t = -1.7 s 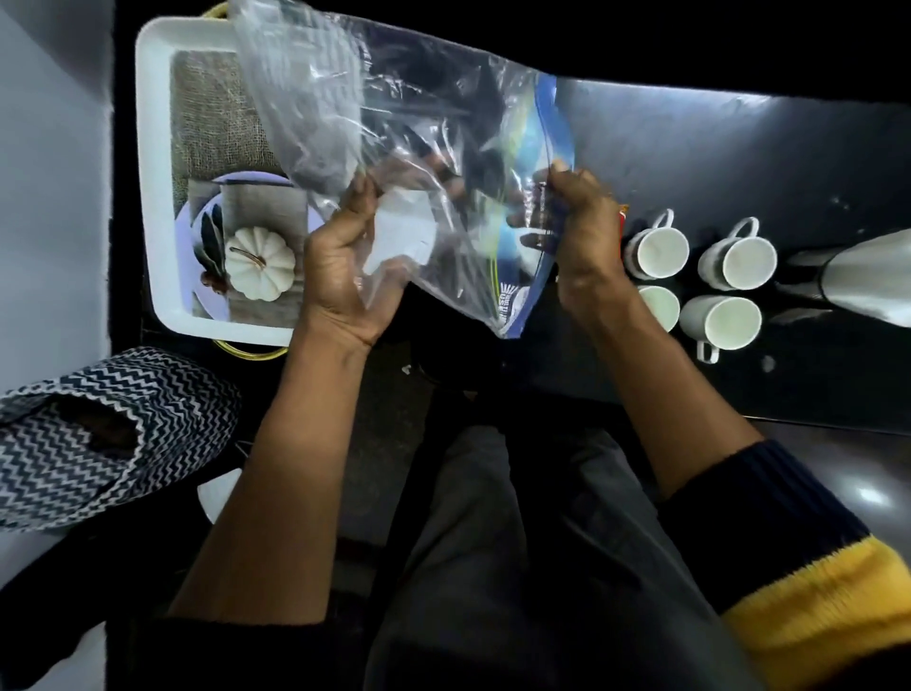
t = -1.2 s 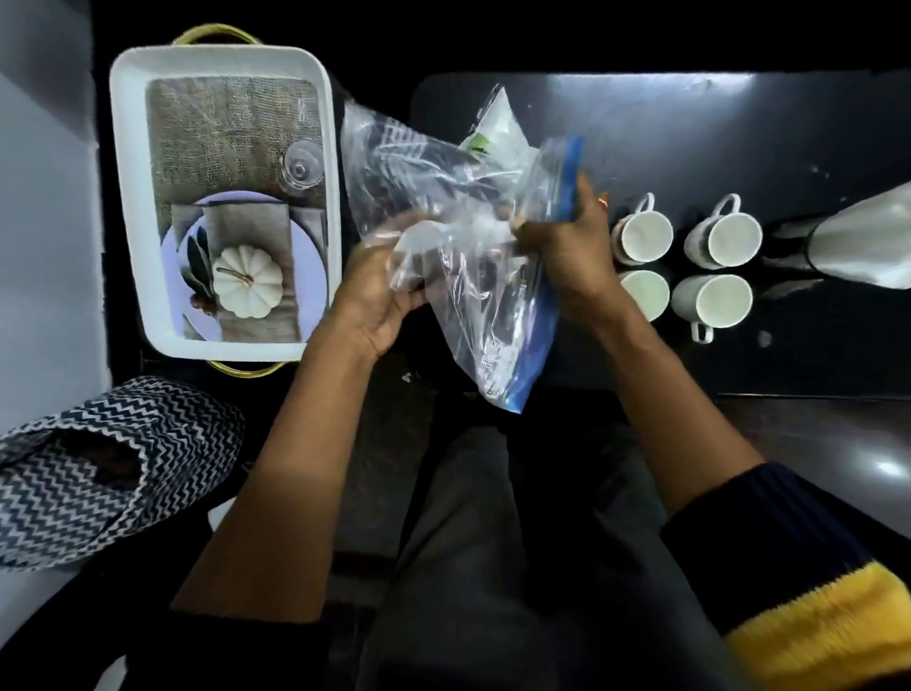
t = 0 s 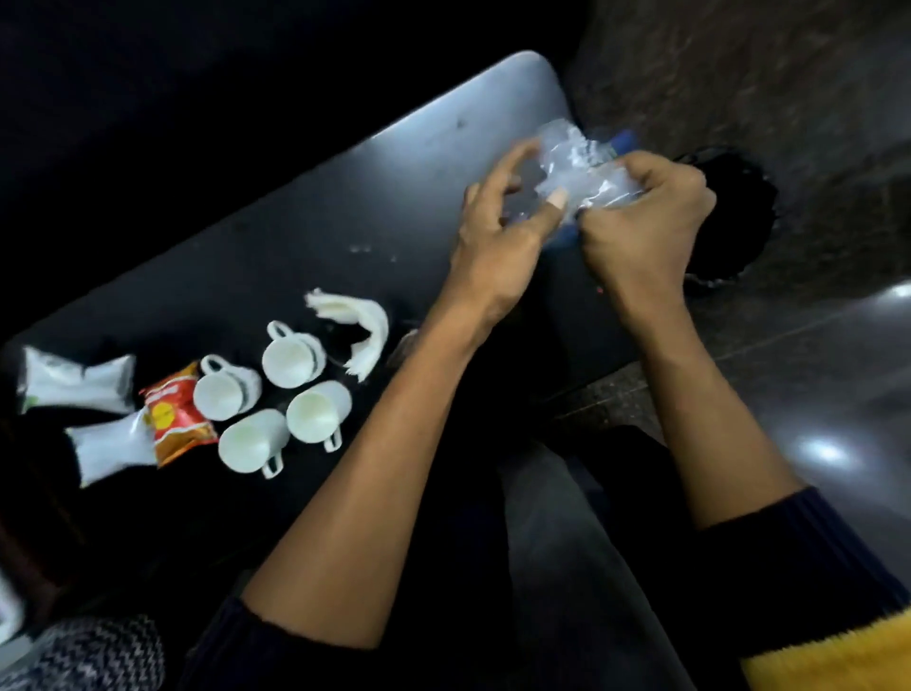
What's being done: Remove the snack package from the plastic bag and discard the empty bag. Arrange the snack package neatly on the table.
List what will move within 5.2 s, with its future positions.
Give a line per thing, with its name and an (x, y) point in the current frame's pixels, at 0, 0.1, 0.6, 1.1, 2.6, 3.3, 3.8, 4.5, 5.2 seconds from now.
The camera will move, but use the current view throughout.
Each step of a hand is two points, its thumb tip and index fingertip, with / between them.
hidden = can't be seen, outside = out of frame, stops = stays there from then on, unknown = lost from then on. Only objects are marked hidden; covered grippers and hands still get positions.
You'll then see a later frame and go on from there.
clear zip bag with blue seal: (581, 174) (641, 150) (765, 202) (745, 210) (589, 213) hidden hidden hidden hidden
light green snack packet: (111, 446) (111, 446) (111, 446) (111, 446) (111, 446) (111, 446) (113, 448) (102, 460) (85, 375)
red snack packet: (177, 415) (177, 415) (177, 415) (177, 415) (177, 415) (177, 415) (170, 434) (155, 418) (149, 322)
left hand: (558, 203)/(538, 165) (617, 185)/(598, 147) (725, 244)/(723, 190) (664, 278)/(675, 224) (389, 228)/(395, 204) (65, 477)/(50, 460) (91, 448)/(121, 462) (92, 467)/(92, 474) (96, 414)/(57, 379)
right hand: (584, 198)/(582, 195) (635, 190)/(634, 163) (728, 218)/(749, 201) (737, 229)/(741, 215) (377, 199)/(358, 177) (72, 452)/(64, 444) (87, 437)/(88, 393) (93, 435)/(120, 394) (103, 327)/(89, 324)

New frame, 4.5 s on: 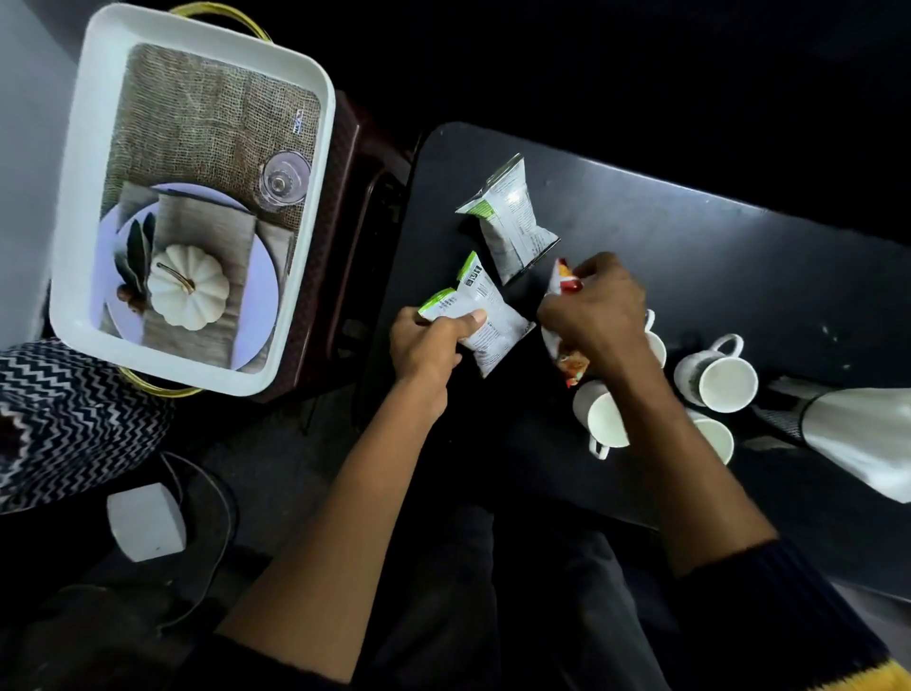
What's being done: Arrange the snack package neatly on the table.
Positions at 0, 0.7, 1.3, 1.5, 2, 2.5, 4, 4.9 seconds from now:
light green snack packet: (480, 313) (688, 276) (652, 265) (647, 252) (656, 237) (643, 236) stops
red snack packet: (565, 322) (743, 269) (703, 252) (716, 252) (736, 242) (729, 261) (709, 260) (720, 254)
left hand: (481, 316)/(450, 313) (644, 313)/(679, 262) (651, 280)/(643, 240) (634, 260)/(629, 220) (629, 199)/(611, 170) (649, 246)/(601, 253) (658, 253)/(643, 183) (645, 247)/(626, 174)
right hand: (547, 303)/(572, 279) (754, 253)/(742, 238) (708, 246)/(711, 223) (732, 239)/(709, 231) (714, 247)/(758, 217) (706, 263)/(759, 231) (684, 274)/(746, 223) (687, 269)/(762, 226)

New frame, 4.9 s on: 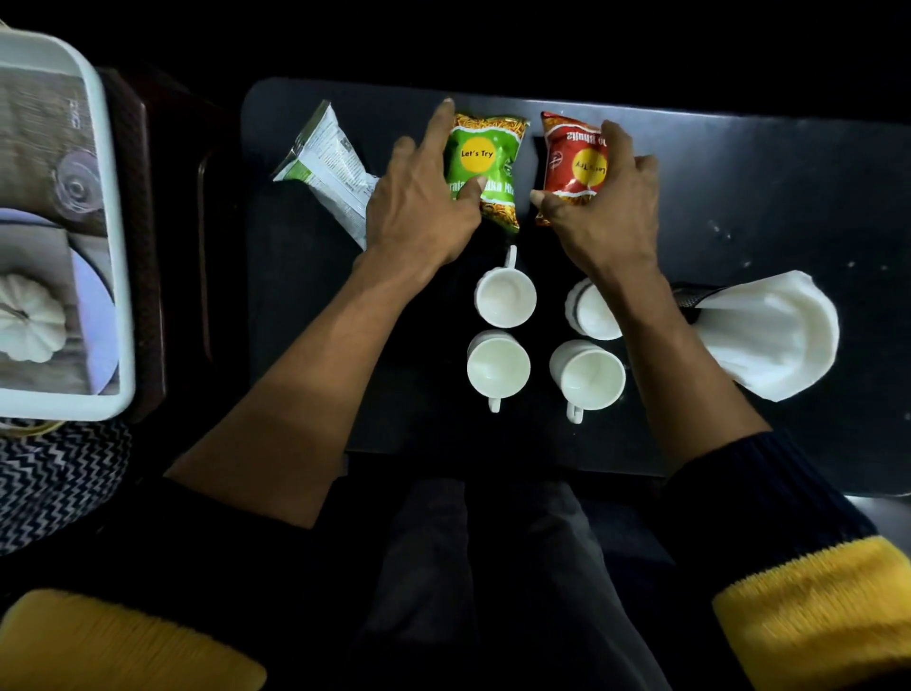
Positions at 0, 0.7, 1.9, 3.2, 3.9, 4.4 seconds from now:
red snack packet: (575, 168) (573, 178) (572, 178) (555, 168) (655, 194) (655, 194)
dark green snack packet: (330, 171) (330, 171) (330, 171) (321, 136) (574, 151) (651, 140)
left hand: (481, 178)/(441, 98) (476, 204)/(450, 133) (487, 207)/(463, 125) (372, 177)/(299, 157) (497, 165)/(495, 99) (631, 177)/(583, 118)
right hand: (535, 193)/(610, 127) (585, 210)/(620, 138) (544, 211)/(583, 133) (505, 170)/(527, 115) (596, 171)/(617, 110) (674, 197)/(688, 98)

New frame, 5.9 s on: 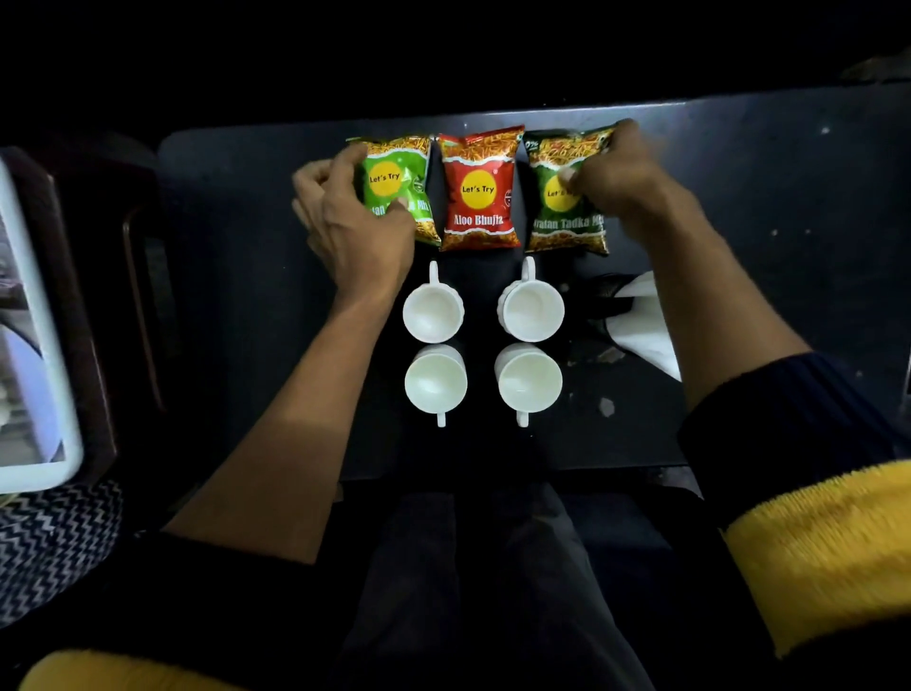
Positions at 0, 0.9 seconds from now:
left hand: (395, 206)/(364, 155) (408, 236)/(358, 160)
right hand: (565, 170)/(597, 141) (549, 207)/(617, 146)

